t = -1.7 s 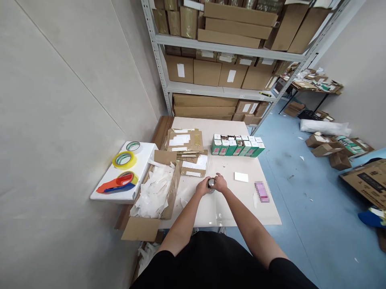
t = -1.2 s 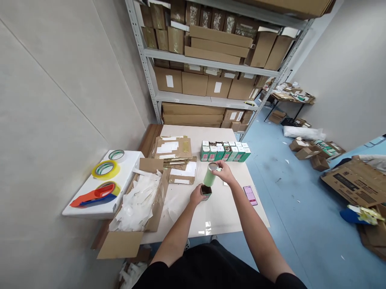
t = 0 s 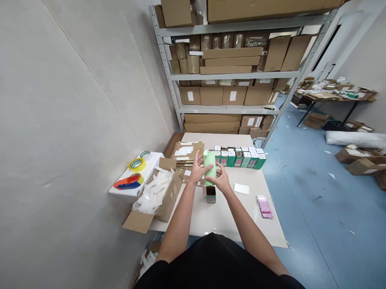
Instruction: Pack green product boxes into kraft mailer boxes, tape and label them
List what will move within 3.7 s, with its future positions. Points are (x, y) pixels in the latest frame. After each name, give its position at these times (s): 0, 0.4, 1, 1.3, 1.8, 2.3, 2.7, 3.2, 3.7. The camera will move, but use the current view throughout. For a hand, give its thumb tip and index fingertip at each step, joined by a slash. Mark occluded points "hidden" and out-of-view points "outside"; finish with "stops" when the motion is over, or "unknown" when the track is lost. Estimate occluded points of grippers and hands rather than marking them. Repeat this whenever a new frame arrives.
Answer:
light green tumbler: (209, 168) (210, 166) (209, 170) (212, 169) (213, 169) (211, 169) (211, 169) (212, 170) (211, 177)
left hand: (212, 164)/(199, 150) (211, 161)/(197, 148) (212, 161)/(196, 147) (213, 161)/(200, 147) (215, 163)/(201, 148) (214, 161)/(200, 148) (213, 161)/(198, 150) (213, 164)/(198, 152) (215, 171)/(207, 158)
right hand: (206, 179)/(215, 162) (207, 178)/(219, 159) (208, 180)/(221, 160) (209, 181)/(221, 161) (210, 181)/(223, 162) (208, 182)/(221, 163) (208, 180)/(223, 162) (208, 182)/(222, 164) (207, 186)/(219, 171)

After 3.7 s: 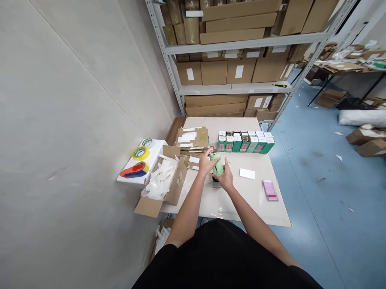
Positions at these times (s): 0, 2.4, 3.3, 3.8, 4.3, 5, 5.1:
green product box: (216, 182) (214, 176) (209, 172) stops
light green tumbler: (217, 165) hidden (208, 167) hidden hidden hidden hidden
orange and blue tape dispenser: (135, 170) (135, 170) (135, 170) (135, 170) (135, 170) (143, 162) (152, 159)
right hand: (213, 173)/(225, 158) (213, 182)/(215, 172) (214, 177)/(215, 166) (203, 177)/(202, 166) (151, 175)/(148, 172) (148, 167)/(147, 167) (155, 165)/(155, 164)

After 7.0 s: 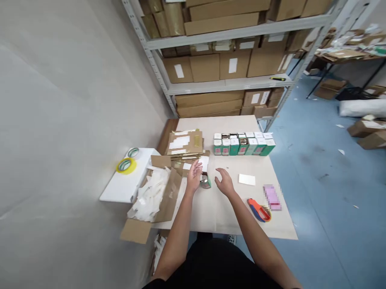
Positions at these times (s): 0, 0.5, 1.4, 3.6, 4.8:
kraft mailer box: (185, 141) (184, 142) (192, 141) (226, 197) (225, 199)
left hand: (200, 167)/(199, 160) (169, 151)/(168, 148) (173, 142)/(173, 142) (218, 209)/(215, 198) (215, 205)/(214, 196)
right hand: (217, 177)/(215, 169) (188, 156)/(188, 149) (197, 149)/(198, 148) (240, 203)/(244, 202) (240, 209)/(240, 200)

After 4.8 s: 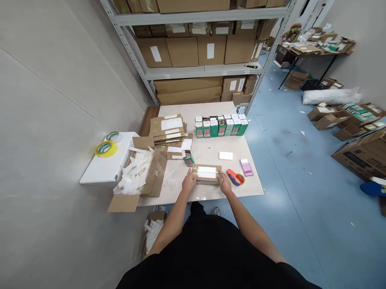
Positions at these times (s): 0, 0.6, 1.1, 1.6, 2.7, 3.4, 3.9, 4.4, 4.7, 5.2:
orange and blue tape dispenser: (235, 177) (235, 177) (235, 177) (235, 177) (235, 177) (236, 177) (239, 173) (216, 169) stops
left hand: (197, 176)/(196, 170) (194, 171)/(195, 168) (193, 170)/(193, 167) (193, 168)/(193, 166) (204, 172)/(194, 166) (203, 173)/(194, 166) (204, 172)/(194, 165) (205, 172)/(197, 166) (204, 173)/(197, 162) (212, 171)/(213, 166)
right hand: (218, 177)/(218, 170) (218, 176)/(218, 171) (218, 176)/(218, 171) (218, 176)/(218, 171) (219, 177)/(221, 170) (232, 184)/(235, 179) (237, 178)/(237, 175) (214, 176)/(215, 172) stops

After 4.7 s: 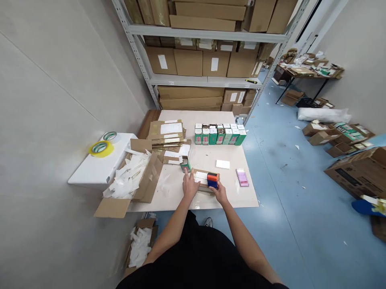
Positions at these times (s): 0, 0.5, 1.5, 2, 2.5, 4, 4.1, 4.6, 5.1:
orange and blue tape dispenser: (213, 181) (213, 180) (203, 179) (200, 176) (200, 176) (204, 177) (205, 177) (231, 180) (235, 182)
left hand: (200, 181)/(194, 169) (208, 180)/(210, 174) (186, 171)/(187, 172) (186, 176)/(188, 176) unknown
right hand: (210, 187)/(211, 182) (210, 186)/(211, 181) (204, 179)/(205, 178) (201, 175)/(205, 176) (201, 174)/(206, 176) (205, 175)/(212, 177) (206, 175)/(214, 177) (230, 178)/(238, 180) (232, 181)/(240, 182)

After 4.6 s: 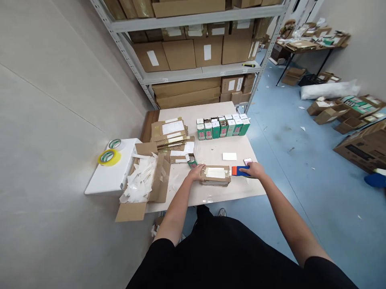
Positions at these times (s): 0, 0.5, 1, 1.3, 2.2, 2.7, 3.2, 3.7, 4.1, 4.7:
orange and blue tape dispenser: (241, 171) (245, 173) (238, 181) (245, 177) stops
left hand: (203, 182)/(206, 165) (203, 183)/(206, 166) (202, 185)/(206, 167) (203, 184)/(205, 166) (207, 170)/(201, 163) (206, 170)/(201, 169) (202, 168)/(201, 167) (207, 181)/(203, 177) (208, 177)/(201, 169) (209, 173)/(208, 165)
right hand: (239, 169)/(248, 170) (242, 172)/(249, 172) (237, 178)/(241, 180) (240, 182)/(240, 179) (228, 172)/(228, 174) (226, 171)/(228, 175) (230, 170)/(228, 175) (227, 180)/(229, 176) (232, 171)/(231, 172) (232, 174)/(234, 172)

